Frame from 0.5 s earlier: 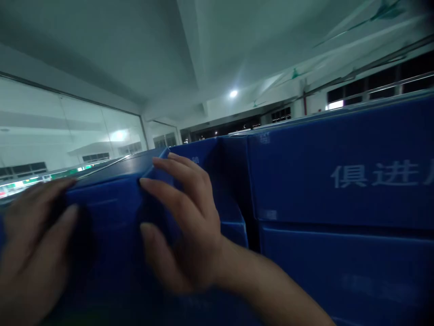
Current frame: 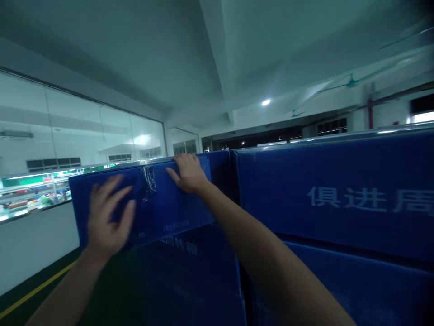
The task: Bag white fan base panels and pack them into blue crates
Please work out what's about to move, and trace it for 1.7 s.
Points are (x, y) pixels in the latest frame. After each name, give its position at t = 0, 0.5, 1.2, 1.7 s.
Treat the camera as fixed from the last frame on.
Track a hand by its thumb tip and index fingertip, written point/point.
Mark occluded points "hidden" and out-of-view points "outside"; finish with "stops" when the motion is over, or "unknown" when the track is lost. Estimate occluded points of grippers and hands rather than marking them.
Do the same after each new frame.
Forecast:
sealed blue crate: (142, 204) (145, 205) (149, 189) (166, 183)
left hand: (132, 201)/(131, 188) (101, 210)/(107, 213) unknown
right hand: (169, 168)/(172, 159) (175, 159)/(177, 156) (155, 186)/(153, 172) (200, 177)/(197, 166)

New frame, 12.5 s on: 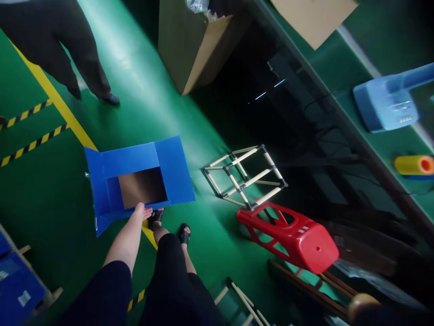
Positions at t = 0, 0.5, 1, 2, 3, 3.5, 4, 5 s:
open blue crate with cardboard liner: hidden (135, 186) (159, 190) (232, 205) (276, 180) (276, 180) (276, 180) (308, 179)

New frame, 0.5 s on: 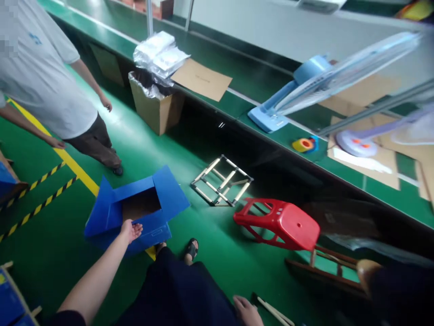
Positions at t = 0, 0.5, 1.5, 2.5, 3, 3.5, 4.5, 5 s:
open blue crate with cardboard liner: (138, 210) (156, 208) (207, 202) (232, 178) (232, 178) (232, 178) (247, 172) (257, 178)

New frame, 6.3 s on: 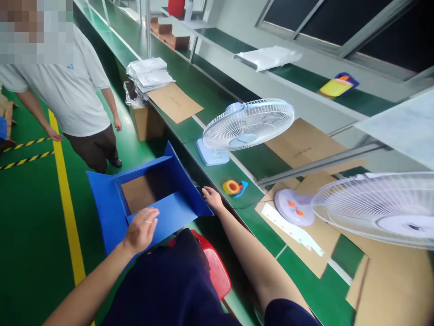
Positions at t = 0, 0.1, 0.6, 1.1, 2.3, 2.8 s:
strip of clear tape: hidden hidden hidden (214, 147) (186, 214) (188, 218)
left hand: (154, 221)/(160, 212) (171, 219)/(176, 213) (212, 212)/(210, 208) (209, 218)/(206, 216) (208, 230)/(205, 231) (199, 241)/(196, 233)
right hand: (201, 188)/(202, 188) (198, 186)/(199, 186) (195, 182)/(194, 185) (218, 147)/(214, 150) (194, 223)/(188, 218) (190, 215)/(192, 213)

